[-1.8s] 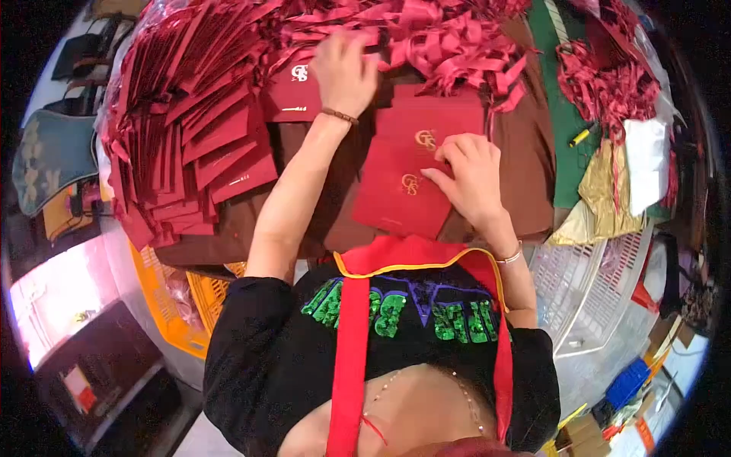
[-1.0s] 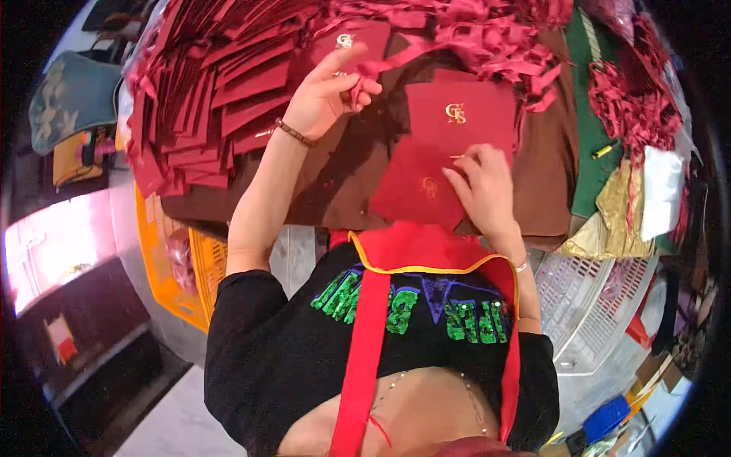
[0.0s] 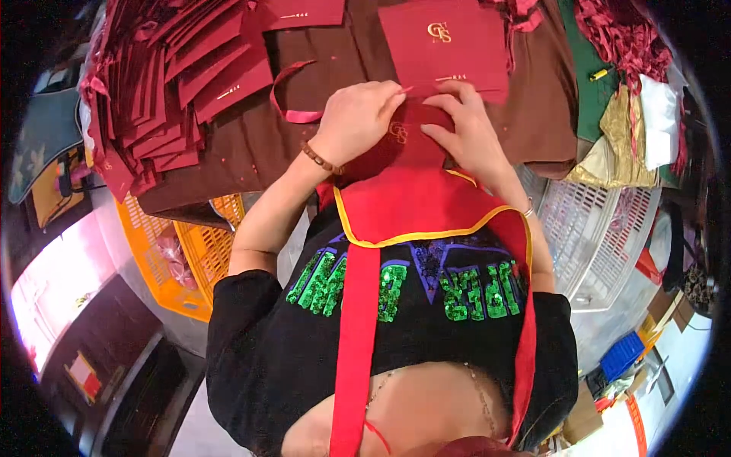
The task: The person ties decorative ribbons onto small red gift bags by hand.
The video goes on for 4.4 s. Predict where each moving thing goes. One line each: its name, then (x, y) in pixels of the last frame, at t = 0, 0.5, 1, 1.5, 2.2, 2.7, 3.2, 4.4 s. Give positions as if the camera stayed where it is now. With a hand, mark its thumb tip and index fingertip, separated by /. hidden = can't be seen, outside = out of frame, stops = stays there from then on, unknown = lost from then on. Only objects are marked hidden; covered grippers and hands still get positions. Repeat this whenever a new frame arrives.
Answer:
red gift bag with gold logo: (400, 135) (409, 137) (423, 139) (428, 144) (429, 146) (417, 155) (394, 154) (394, 143)
red satin ribbon: (297, 115) (299, 117) (312, 119) (320, 120) (327, 119) (322, 138) (344, 157) (364, 148)
left hand: (402, 97)/(397, 94) (407, 95)/(402, 93) (422, 124)/(421, 119) (432, 127)/(423, 125) (431, 134)/(422, 135) (427, 110)/(419, 105) (422, 132)/(410, 128) (333, 100)/(312, 105)
right hand: (430, 127)/(432, 104) (447, 113)/(440, 111) (443, 122)/(438, 116) (445, 128)/(440, 121) (442, 137)/(442, 125) (438, 143)/(436, 130) (434, 141)/(442, 130) (418, 107)/(418, 94)

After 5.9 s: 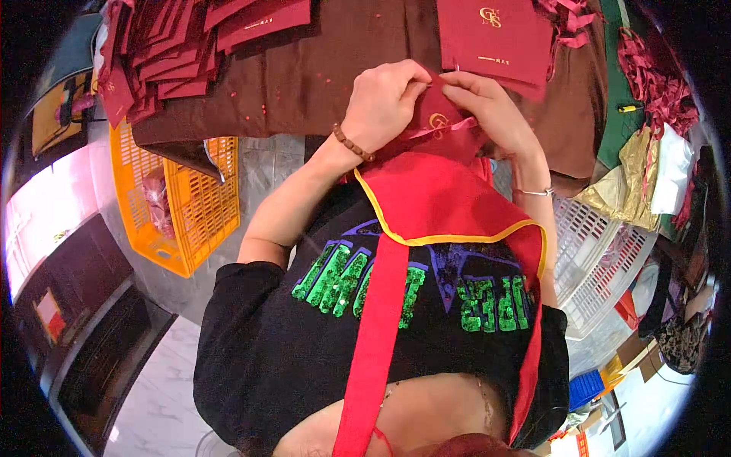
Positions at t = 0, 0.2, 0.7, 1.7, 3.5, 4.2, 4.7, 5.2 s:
red gift bag with gold logo: (434, 123) (433, 123) (433, 126) (416, 124) (411, 130) (407, 136) (438, 159) (446, 91)
red satin ribbon: (425, 134) (427, 134) (431, 143) (399, 152) (403, 144) (400, 148) (501, 124) (483, 38)
left hand: (423, 83)/(422, 78) (425, 85)/(423, 82) (425, 89)/(438, 74) (405, 106)/(416, 79) (446, 67)/(443, 74) (467, 67)/(465, 83) (453, 56)/(454, 41) (389, 79)/(390, 53)
right hand: (445, 90)/(434, 81) (445, 92)/(434, 80) (441, 97)/(432, 83) (435, 103)/(435, 90) (469, 126)/(490, 93) (431, 148)/(438, 119) (480, 151)/(473, 124) (515, 98)/(504, 75)

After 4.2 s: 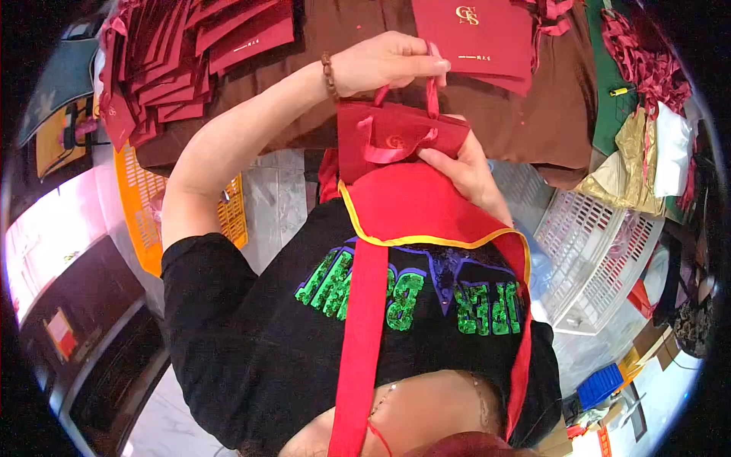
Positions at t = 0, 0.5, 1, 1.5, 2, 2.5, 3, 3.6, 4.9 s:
red gift bag with gold logo: (397, 142) (429, 161) (434, 94) (434, 122) (431, 123) (422, 124) (423, 128) (401, 127) (429, 131)
red satin ribbon: (391, 153) (489, 120) (465, 36) (436, 54) (447, 46) (436, 43) (442, 42) (413, 44) (417, 50)
red satin ribbon: hidden hidden hidden hidden outside (352, 22) (367, 30) (287, 83) (316, 111)
left hand: (449, 67)/(449, 84) (434, 58)/(436, 44) (376, 87)/(376, 61) outside outside (328, 47)/(310, 44) (346, 51)/(359, 39) (388, 36)/(387, 28) (432, 109)/(424, 106)
right hand: (424, 152)/(428, 122) (469, 150)/(461, 123) (502, 93)/(490, 72) (463, 111)/(472, 88) (460, 121)/(471, 95) (460, 120)/(474, 99) (468, 119)/(475, 116) (457, 98)/(446, 103) (454, 105)/(447, 113)

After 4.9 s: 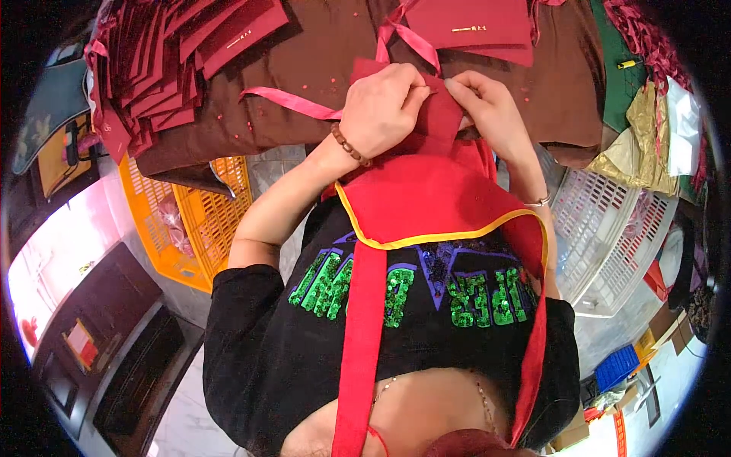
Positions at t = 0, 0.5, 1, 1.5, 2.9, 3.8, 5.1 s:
red gift bag with gold logo: (425, 114) (425, 117) (416, 127) (380, 127) (380, 121) (382, 132) (397, 133)
red satin ribbon: (402, 30) (404, 37) (397, 33) (415, 69) (369, 40) (363, 49) (370, 55)
red satin ribbon: (303, 105) (319, 104) (313, 101) (350, 133) (340, 86) (336, 114) (384, 114)
left hand: (425, 91)/(416, 88) (433, 98)/(429, 94) (422, 91)/(421, 87) (413, 92)/(391, 90) (308, 64)/(296, 70) (272, 80)/(278, 67) (360, 96)/(350, 79)
right hand: (449, 85)/(443, 93) (455, 90)/(453, 92) (440, 112)/(437, 102) (423, 114)/(427, 95) (392, 67)/(386, 55) (387, 79)/(387, 68) (394, 96)/(382, 84)

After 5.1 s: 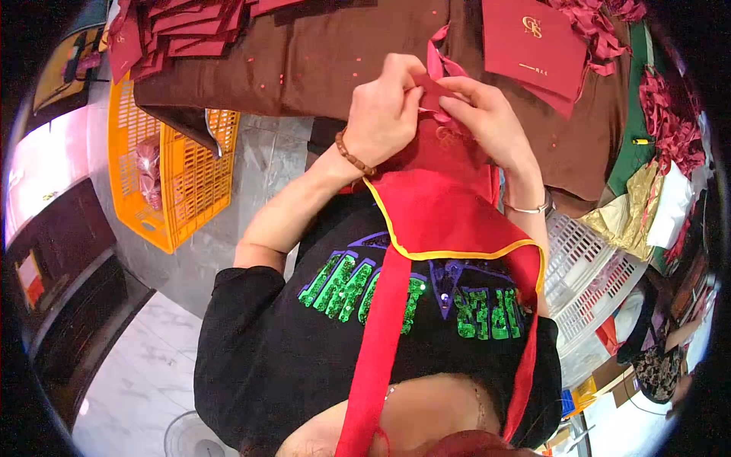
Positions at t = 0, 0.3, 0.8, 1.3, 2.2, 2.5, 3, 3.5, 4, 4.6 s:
red gift bag with gold logo: (436, 137) (439, 139) (439, 139) (439, 137) (442, 141) (449, 146) (447, 145) (449, 145) (453, 149) (458, 151)
red satin ribbon: (439, 55) (441, 55) (446, 54) (448, 52) (446, 56) (448, 54) (446, 55) (446, 54) (451, 60) (453, 63)
red satin ribbon: (434, 114) (439, 115) (443, 118) (442, 119) (452, 125) (459, 129) (454, 124) (448, 123) (451, 129) (459, 136)
left hand: (416, 89)/(416, 69) (429, 91)/(426, 68) (424, 84)/(417, 61) (418, 80)/(417, 58) (428, 92)/(426, 67) (435, 94)/(439, 76) (438, 95)/(443, 81) (439, 98)/(442, 79) (443, 107)/(456, 91) (446, 116)/(468, 101)
right hand: (444, 101)/(433, 86) (444, 101)/(434, 84) (450, 102)/(441, 84) (453, 104)/(445, 85) (453, 103)/(443, 89) (453, 105)/(442, 91) (452, 108)/(441, 93) (452, 108)/(443, 91) (459, 111)/(449, 94) (459, 111)/(450, 98)

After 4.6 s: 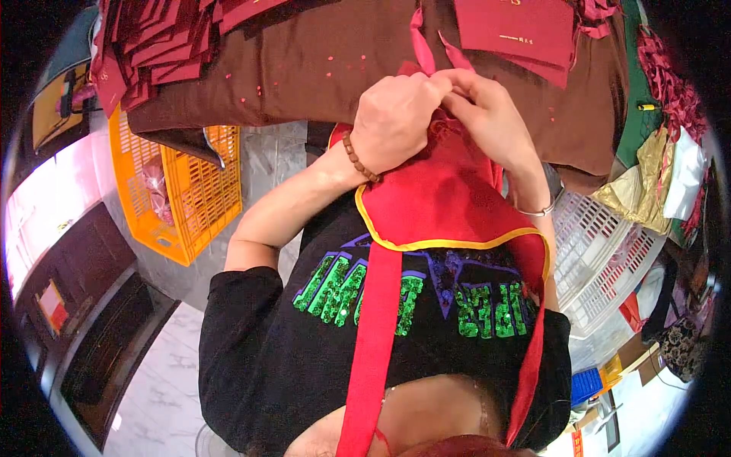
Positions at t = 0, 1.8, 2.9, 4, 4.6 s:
red gift bag with gold logo: (445, 137) (441, 132) (391, 126) (403, 131) (433, 75)
red satin ribbon: (427, 46) (428, 43) (466, 69) (437, 89) outside
red satin ribbon: (443, 122) (441, 124) (376, 137) (366, 138) (470, 35)
left hand: (427, 103)/(446, 83) (434, 97)/(444, 72) (404, 96)/(404, 92) (460, 68)/(450, 79) (359, 18)/outside
right hand: (442, 94)/(432, 82) (449, 97)/(439, 80) (424, 121)/(421, 103) (424, 146)/(433, 103) (467, 91)/(482, 58)

